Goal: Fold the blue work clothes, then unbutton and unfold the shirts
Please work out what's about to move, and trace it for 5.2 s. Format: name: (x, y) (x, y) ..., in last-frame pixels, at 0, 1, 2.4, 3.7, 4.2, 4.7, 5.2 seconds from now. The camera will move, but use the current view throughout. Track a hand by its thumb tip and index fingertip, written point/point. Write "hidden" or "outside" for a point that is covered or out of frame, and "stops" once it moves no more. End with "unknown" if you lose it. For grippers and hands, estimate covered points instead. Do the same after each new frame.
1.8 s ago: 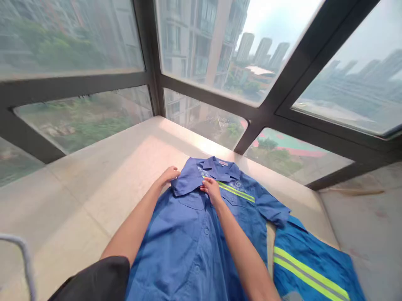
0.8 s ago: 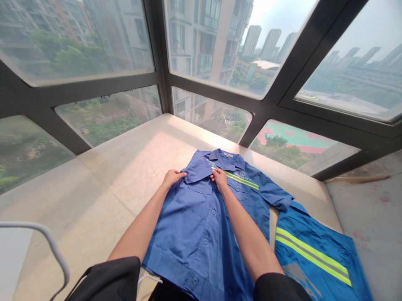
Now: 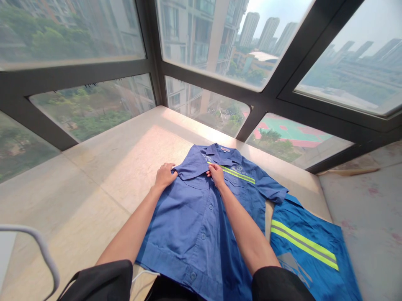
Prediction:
indigo work shirt with reflective stripes: (209, 206) (209, 204) (207, 194) (212, 196) stops
left hand: (175, 172)/(176, 166) (204, 159)/(200, 149) (255, 184)/(252, 173) (251, 164)/(250, 162) (260, 173)/(263, 167) (256, 173)/(253, 164) (248, 167)/(248, 164)
right hand: (208, 166)/(208, 165) (207, 171)/(205, 167) (277, 183)/(279, 184) (245, 185)/(246, 175) (245, 194)/(239, 190) (242, 197)/(249, 187) (243, 200)/(250, 190)

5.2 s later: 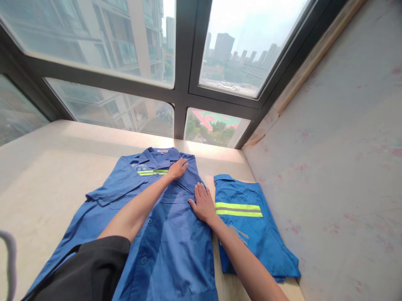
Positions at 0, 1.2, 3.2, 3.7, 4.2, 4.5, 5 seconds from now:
indigo work shirt with reflective stripes: (154, 211) (150, 227) outside (143, 261) (148, 239) (154, 210) (157, 207)
left hand: (187, 164)/(188, 162) outside/(172, 263) outside (49, 243)/(31, 250) (90, 212)/(75, 219) (106, 177)/(101, 182) (112, 174)/(111, 175)
right hand: (189, 199)/(194, 186) (193, 197)/(197, 184) outside/(231, 275) (199, 207)/(204, 201) (184, 189)/(189, 190) (185, 166)/(193, 166) (188, 162)/(190, 164)

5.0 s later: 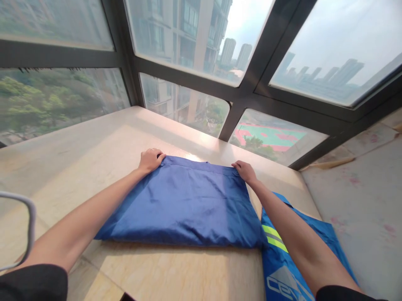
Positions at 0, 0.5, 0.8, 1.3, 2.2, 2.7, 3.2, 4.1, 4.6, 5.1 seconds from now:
indigo work shirt with reflective stripes: (192, 201) (187, 200) (191, 200) (188, 198) (192, 201) (192, 202) (184, 213) (177, 222) (199, 232) (180, 236)
left hand: (164, 154)/(162, 155) (201, 187)/(203, 180) (173, 182)/(172, 174) (141, 182)/(143, 176) (145, 217)/(134, 201) (131, 215)/(123, 202) (86, 233)/(94, 217) (118, 202)/(124, 198) (170, 265)/(190, 225) (143, 297)/(156, 241)
right hand: (233, 164)/(234, 168) (199, 191)/(200, 180) (220, 191)/(221, 180) (223, 191)/(227, 181) (225, 219)/(228, 203) (224, 220)/(232, 204) (214, 240)/(225, 216) (152, 195)/(160, 187) (177, 181)/(179, 177) (168, 167)/(171, 162)

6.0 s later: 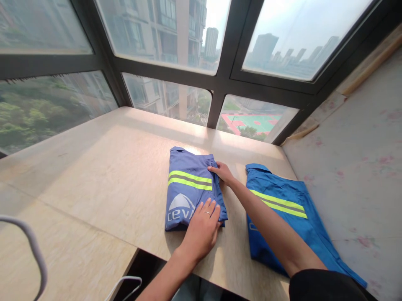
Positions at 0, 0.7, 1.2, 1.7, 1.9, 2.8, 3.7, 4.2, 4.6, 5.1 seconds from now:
left hand: (215, 223)/(223, 209) (167, 218)/(168, 195) (155, 228)/(164, 210) unknown
right hand: (209, 168)/(209, 168) (209, 173)/(210, 167) (209, 174)/(210, 168) (208, 169)/(213, 159) (195, 174)/(201, 164) (202, 181)/(206, 170) (204, 183)/(207, 171) unknown

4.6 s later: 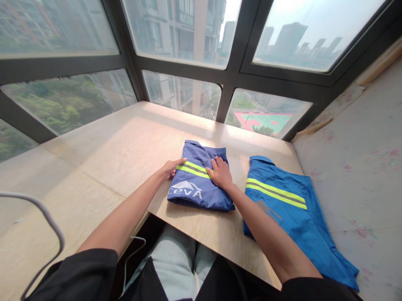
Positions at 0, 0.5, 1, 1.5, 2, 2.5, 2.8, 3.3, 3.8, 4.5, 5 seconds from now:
indigo work shirt with reflective stripes: (202, 176) (202, 175) (203, 175) (203, 174) (202, 176) (199, 174) (198, 175) (196, 173) (201, 173) (184, 190) (181, 189)
left hand: (189, 159)/(184, 166) (188, 161)/(183, 165) (187, 189)/(182, 186) (180, 186)/(178, 192) (179, 188)/(178, 193) (184, 197)/(181, 191) (184, 195)/(180, 189) (180, 188)/(177, 186) (186, 188)/(185, 185) (162, 212)/(163, 203) (166, 215)/(162, 204)

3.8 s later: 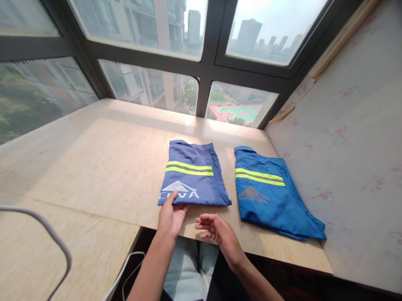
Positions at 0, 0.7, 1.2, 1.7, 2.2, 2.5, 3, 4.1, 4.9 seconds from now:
indigo work shirt with reflective stripes: (193, 173) (179, 194) (175, 195) (253, 175) (271, 188) (268, 187) (270, 186) (267, 188) (273, 189)
left hand: (179, 192)/(177, 188) (157, 224)/(156, 213) (162, 225)/(155, 214) (232, 202)/(227, 196) (263, 211)/(257, 207) (260, 211)/(258, 211) (277, 211)/(270, 195) (248, 221)/(247, 197) (241, 206)/(239, 193)
right hand: (216, 215)/(201, 217) (207, 166)/(199, 174) (191, 164)/(193, 160) (265, 146)/(265, 139) (277, 167)/(278, 163) (276, 166)/(277, 163) (260, 160)/(266, 155) (266, 151)/(262, 153) (247, 163)/(246, 156)

